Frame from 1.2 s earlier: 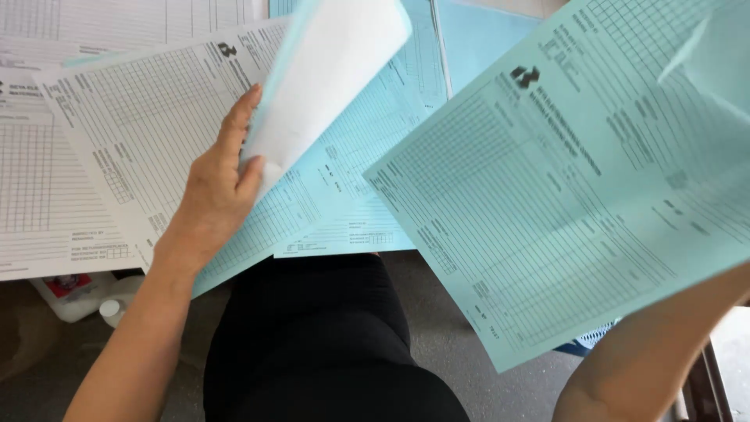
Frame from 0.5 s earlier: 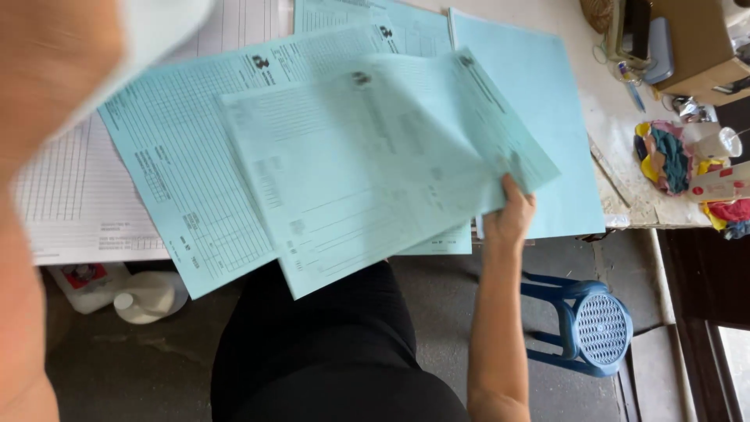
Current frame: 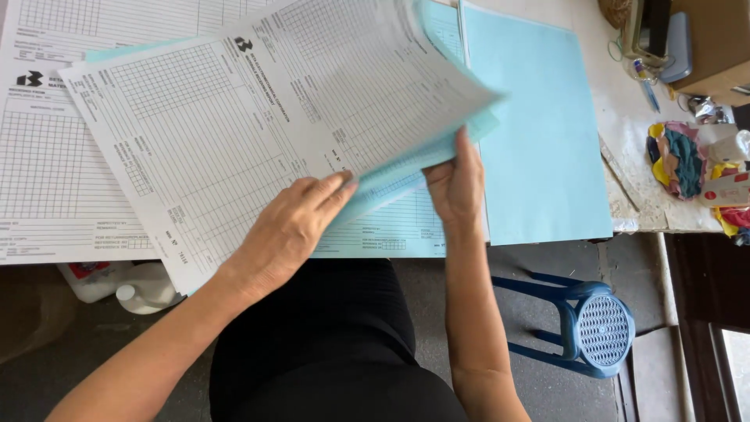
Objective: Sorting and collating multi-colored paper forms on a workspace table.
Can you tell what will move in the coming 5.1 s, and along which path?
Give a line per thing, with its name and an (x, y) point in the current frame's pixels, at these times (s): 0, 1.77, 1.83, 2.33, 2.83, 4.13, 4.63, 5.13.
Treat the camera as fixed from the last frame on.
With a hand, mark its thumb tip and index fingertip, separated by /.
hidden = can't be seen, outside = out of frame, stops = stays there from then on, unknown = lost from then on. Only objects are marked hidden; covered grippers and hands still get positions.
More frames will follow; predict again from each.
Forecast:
bundle of white and blue forms: (281, 123) (238, 135) (235, 135) (240, 138) (248, 119) (334, 144) (360, 169) (369, 157)
blue printed form: hidden (590, 162) (590, 167) (593, 193) (594, 211) (450, 122) (489, 121) hidden
left hand: (322, 219)/(352, 188) (293, 189)/(330, 172) (309, 204)/(341, 189) (250, 250)/(312, 201) (231, 185)/(238, 184) (389, 245)/(413, 219) (422, 285)/(421, 214) (266, 142)/(229, 89)
right hand: (467, 132)/(439, 121) (722, 207)/outside unknown

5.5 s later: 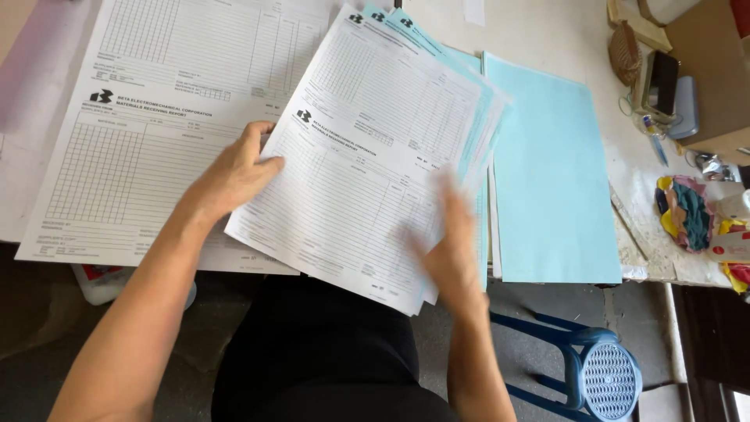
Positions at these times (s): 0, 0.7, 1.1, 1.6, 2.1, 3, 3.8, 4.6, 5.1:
bundle of white and blue forms: (375, 158) (493, 148) (481, 138) (458, 158) (394, 157) (456, 148) (537, 186) stops
bundle of white and blue forms: hidden hidden hidden hidden hidden hidden hidden (249, 143) (417, 168)
left hand: (284, 159)/(269, 131) (271, 74)/(230, 11) unknown
right hand: (406, 230)/(452, 176) (686, 174)/(711, 163) (670, 184)/(696, 166) (592, 192)/(604, 178) (570, 183)/(590, 157) (572, 173)/(583, 138) (582, 240)/(628, 235) (321, 287)/(305, 276) (416, 293)/(416, 285)

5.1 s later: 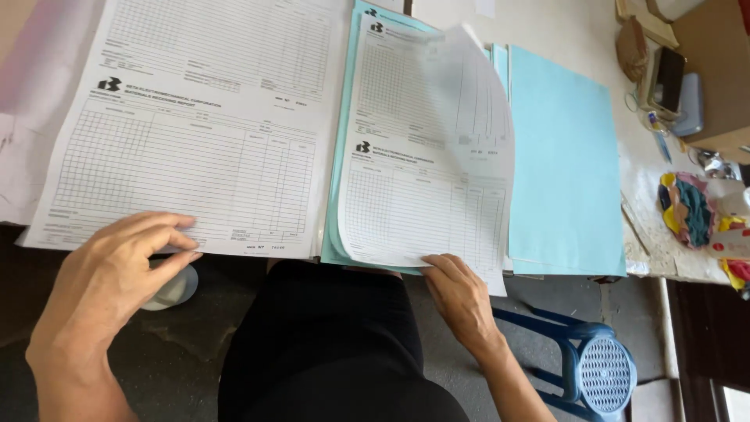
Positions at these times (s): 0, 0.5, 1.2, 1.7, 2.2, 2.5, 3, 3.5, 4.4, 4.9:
bundle of white and blue forms: (428, 152) (374, 107) (426, 74) (463, 167) (431, 112) (265, 131) (481, 85) (448, 167) (535, 120) (402, 141)
white printed form: hidden hidden hidden hidden hidden hidden (197, 121) (197, 121) (352, 135) hidden
left hand: (187, 255)/(182, 251) (197, 256)/(194, 247) (200, 253)/(209, 222) (199, 250)/(205, 237) (203, 257)/(201, 247) (209, 245)/(189, 231) (195, 255)/(201, 222) (194, 261)/(207, 238) (354, 261)/(367, 244) (372, 194)/(374, 191)
right hand: (426, 275)/(425, 267) (305, 210)/(295, 191) (418, 204)/(406, 191) (421, 281)/(425, 268) (392, 207)/(386, 183) (242, 248)/(233, 212) (447, 225)/(418, 206) (420, 281)/(420, 263) (473, 186)/(486, 177) (412, 233)/(412, 193)

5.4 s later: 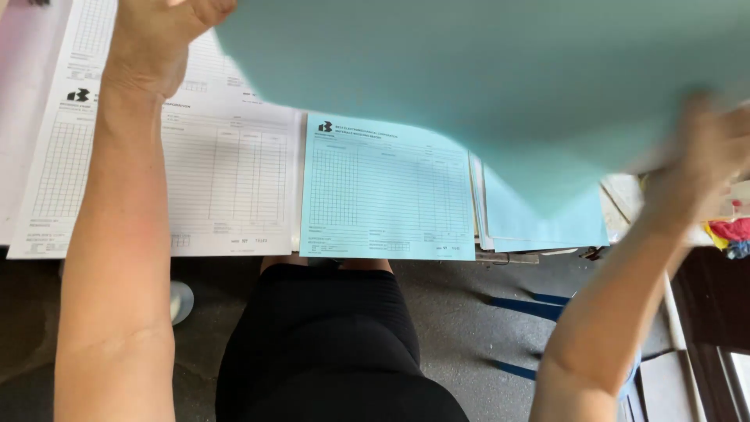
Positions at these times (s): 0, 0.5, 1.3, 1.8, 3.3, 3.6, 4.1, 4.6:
bundle of white and blue forms: (492, 76) (432, 79) (507, 96) (557, 150) (512, 120) stops
bundle of white and blue forms: hidden hidden hidden hidden (411, 132) (419, 123) (415, 111) (349, 128)
white printed form: hidden hidden hidden hidden (167, 130) (156, 133) (310, 181) (274, 213)
left hand: (227, 18)/(213, 18) (229, 15)/(208, 11) (185, 252)/(184, 185) (157, 229)/(160, 216) (167, 271)/(190, 242) (130, 194)/(78, 156) (342, 250)/(341, 252) (339, 241)/(339, 236)
right hand: (697, 121)/(713, 107) (572, 137)/(599, 125) (576, 189)/(586, 156) (584, 226)/(603, 220) (465, 205)/(480, 177) (493, 181)/(484, 154) (422, 176)/(413, 170) (410, 189)/(384, 185)

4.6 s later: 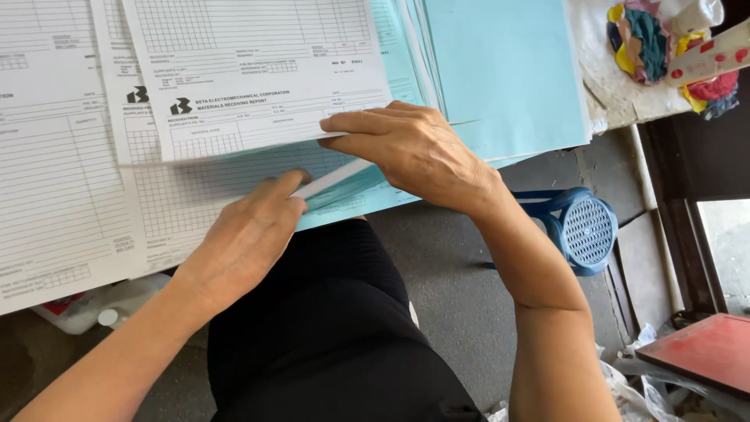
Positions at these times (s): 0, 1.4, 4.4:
bundle of white and blue forms: (264, 70) (313, 16) outside
left hand: (293, 215)/(294, 207) outside outside
right hand: (363, 138)/(330, 139) (397, 139)/(398, 131) (383, 118)/(383, 115)

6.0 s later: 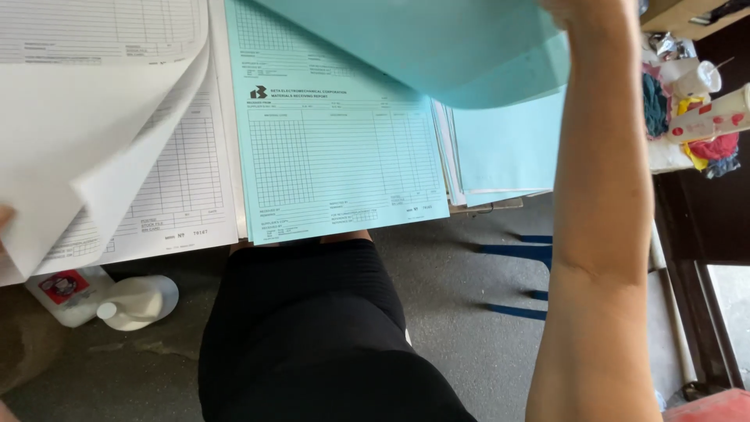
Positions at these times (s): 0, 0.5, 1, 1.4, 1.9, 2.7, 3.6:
bundle of white and blue forms: hidden hidden (282, 105) (332, 83) (376, 56) (294, 90) (375, 23)
white printed form: hidden (18, 145) (18, 145) (18, 145) (41, 107) (182, 198) hidden

